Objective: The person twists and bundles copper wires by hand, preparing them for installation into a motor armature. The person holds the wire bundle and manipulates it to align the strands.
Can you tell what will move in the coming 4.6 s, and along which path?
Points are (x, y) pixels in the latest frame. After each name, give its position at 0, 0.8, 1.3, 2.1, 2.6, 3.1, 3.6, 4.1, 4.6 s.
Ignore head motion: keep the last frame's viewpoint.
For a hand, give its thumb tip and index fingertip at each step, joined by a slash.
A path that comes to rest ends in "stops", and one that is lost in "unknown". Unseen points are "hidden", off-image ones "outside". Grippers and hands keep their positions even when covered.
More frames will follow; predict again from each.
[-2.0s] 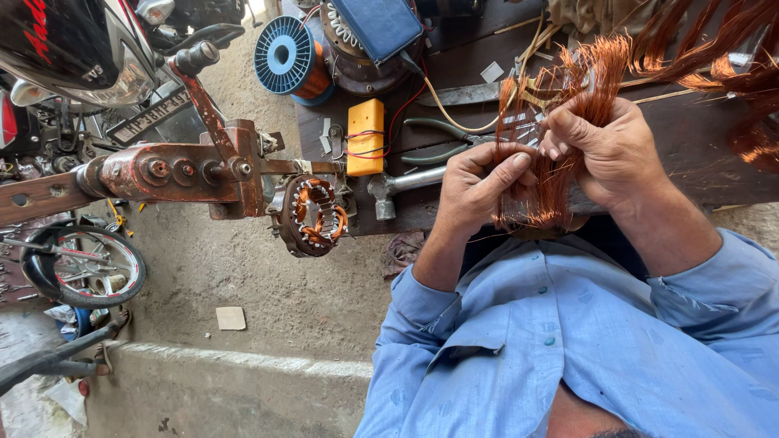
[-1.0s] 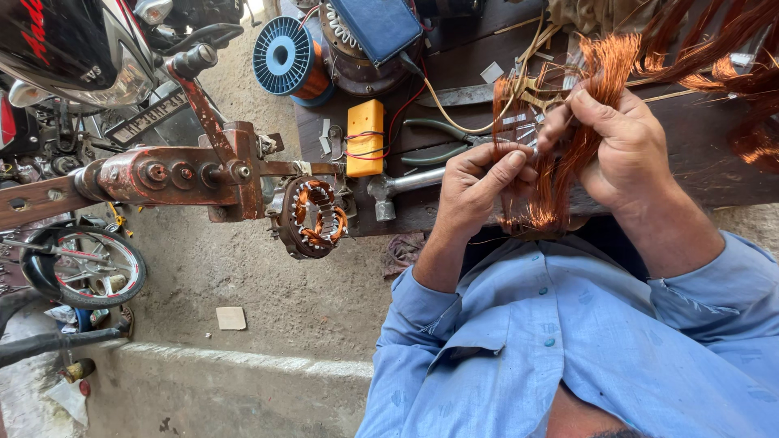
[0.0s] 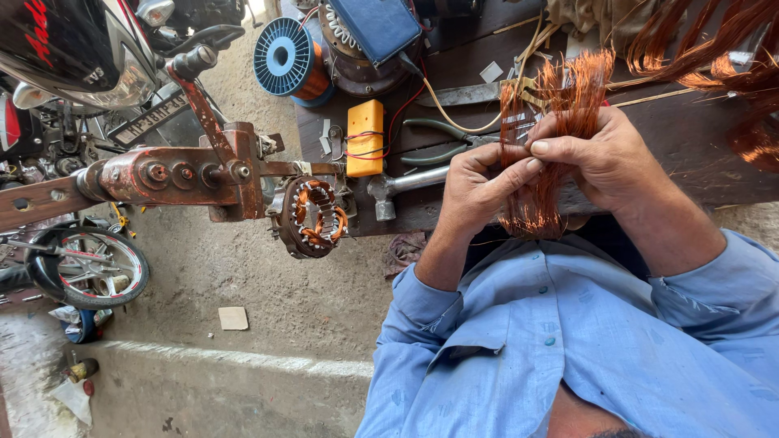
left hand: (531, 165)/(534, 155) (526, 166)/(533, 155) (512, 159)/(521, 153) (517, 162)/(525, 154) (520, 164)/(531, 159) (507, 159)/(519, 157) (516, 165)/(530, 157) (504, 160)/(518, 158) (513, 162)/(524, 153)
right hand: (544, 145)/(539, 135) (541, 139)/(537, 131) (568, 118)/(559, 116) (544, 136)/(542, 130) (541, 136)/(533, 127) (552, 133)/(545, 131) (536, 137)/(530, 131) (544, 136)/(542, 129) (542, 130)/(534, 131)

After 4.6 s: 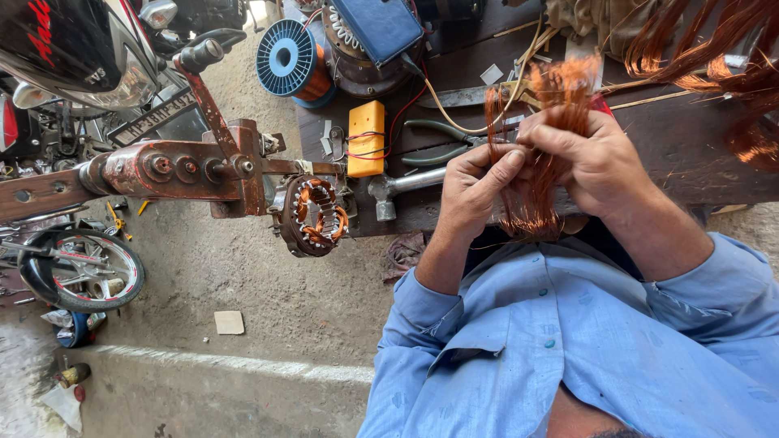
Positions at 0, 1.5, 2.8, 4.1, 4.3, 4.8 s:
copper wire coil bundle: (547, 146) (564, 135) (562, 138) stops
left hand: (513, 159)/(524, 150) (518, 156)/(527, 135) (515, 159)/(522, 149) (515, 160)/(524, 154) (521, 164)/(528, 158) (513, 159)/(521, 152)
right hand: (542, 127)/(533, 128) (560, 112)/(547, 109) (561, 125)/(548, 120) (561, 128)/(552, 124) (550, 121)/(543, 118) (553, 117)/(548, 116)

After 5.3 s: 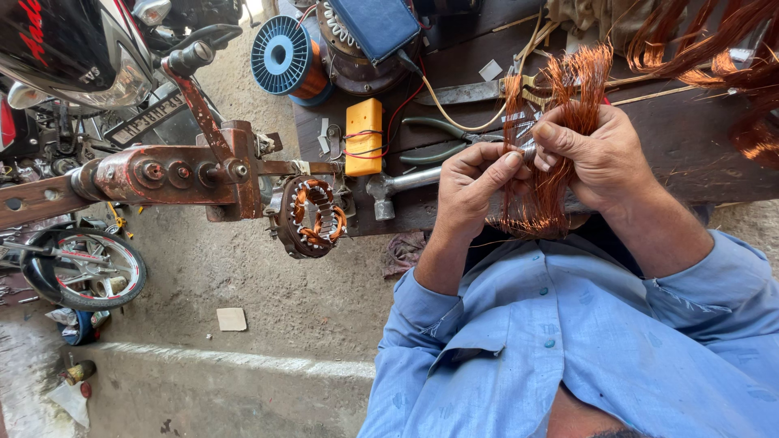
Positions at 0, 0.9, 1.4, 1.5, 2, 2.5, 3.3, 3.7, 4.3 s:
left hand: (510, 159)/(518, 153) (518, 163)/(526, 158) (516, 166)/(519, 153) (516, 166)/(518, 154) (524, 169)/(518, 155) (515, 165)/(516, 150) (523, 167)/(525, 155) (510, 158)/(518, 149) (534, 170)/(526, 133)
right hand: (547, 129)/(546, 125) (545, 126)/(539, 122) (554, 132)/(553, 122) (559, 130)/(553, 120) (531, 149)/(526, 139) (559, 125)/(552, 117) (542, 141)/(536, 133) (568, 116)/(558, 115) (548, 133)/(542, 128)

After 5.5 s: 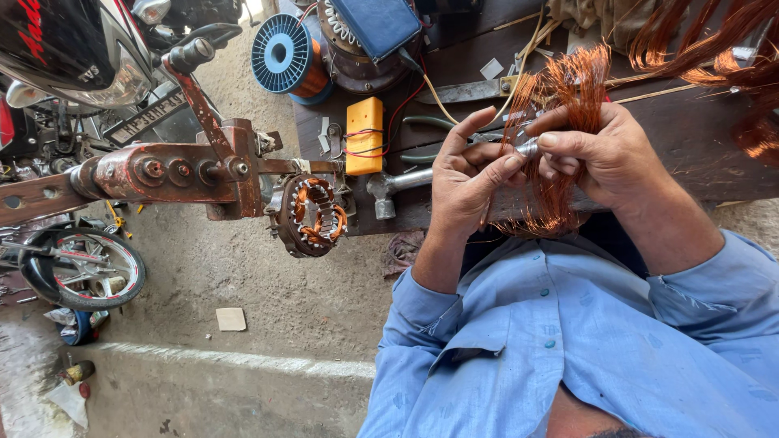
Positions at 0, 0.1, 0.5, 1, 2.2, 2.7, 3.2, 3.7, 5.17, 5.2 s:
left hand: (512, 161)/(490, 113) (512, 162)/(492, 114) (512, 162)/(491, 114) (530, 170)/(498, 106) (536, 173)/(497, 105) (534, 170)/(493, 103) (511, 156)/(483, 105) (520, 162)/(491, 107) (515, 159)/(508, 122) (516, 160)/(509, 121)
right hand: (550, 137)/(542, 130) (546, 143)/(538, 133) (562, 127)/(553, 120) (540, 147)/(532, 139) (541, 131)/(541, 127) (535, 143)/(532, 136) (561, 129)/(549, 123) (542, 136)/(540, 129) (541, 127)/(536, 120) (541, 127)/(537, 121)

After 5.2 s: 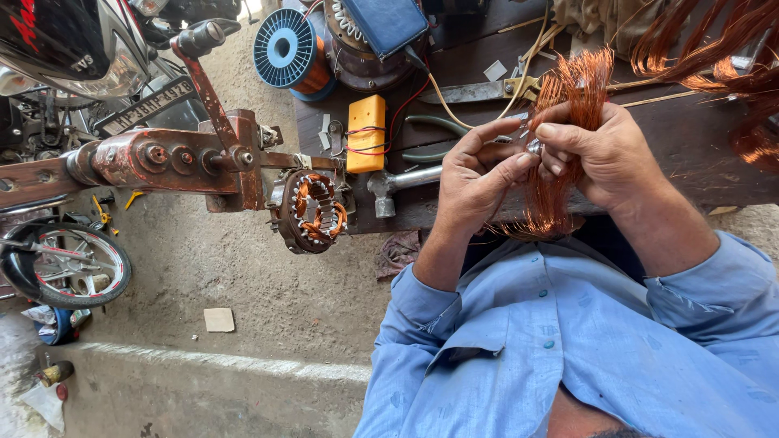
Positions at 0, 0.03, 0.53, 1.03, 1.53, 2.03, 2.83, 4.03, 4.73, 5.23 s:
left hand: (523, 158)/(516, 121) (525, 158)/(518, 120) (513, 152)/(494, 114) (511, 155)/(494, 115) (506, 151)/(489, 113) (510, 149)/(493, 111) (511, 152)/(494, 112) (512, 147)/(493, 109) (514, 150)/(495, 110) (508, 145)/(487, 107)
right hand: (550, 126)/(545, 119) (550, 126)/(546, 120) (547, 132)/(546, 126) (540, 139)/(538, 131) (539, 145)/(533, 139) (539, 145)/(535, 138) (545, 138)/(537, 133) (546, 129)/(546, 123) (548, 115)/(541, 111) (543, 130)/(541, 124)

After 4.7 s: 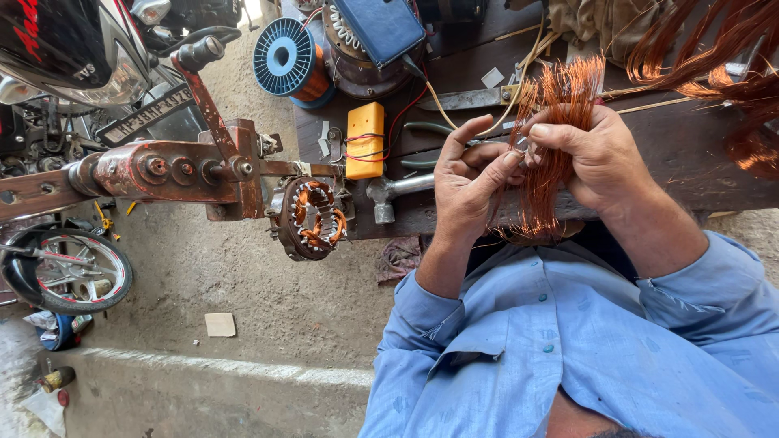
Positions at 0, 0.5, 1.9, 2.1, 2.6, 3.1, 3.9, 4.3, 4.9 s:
right hand: (541, 126)/(535, 121) (537, 140)/(535, 134) (542, 131)/(538, 125) (544, 131)/(539, 124) (546, 128)/(543, 124) (541, 136)/(539, 128) (541, 144)/(539, 141) (534, 142)/(526, 132) (534, 141)/(528, 134)

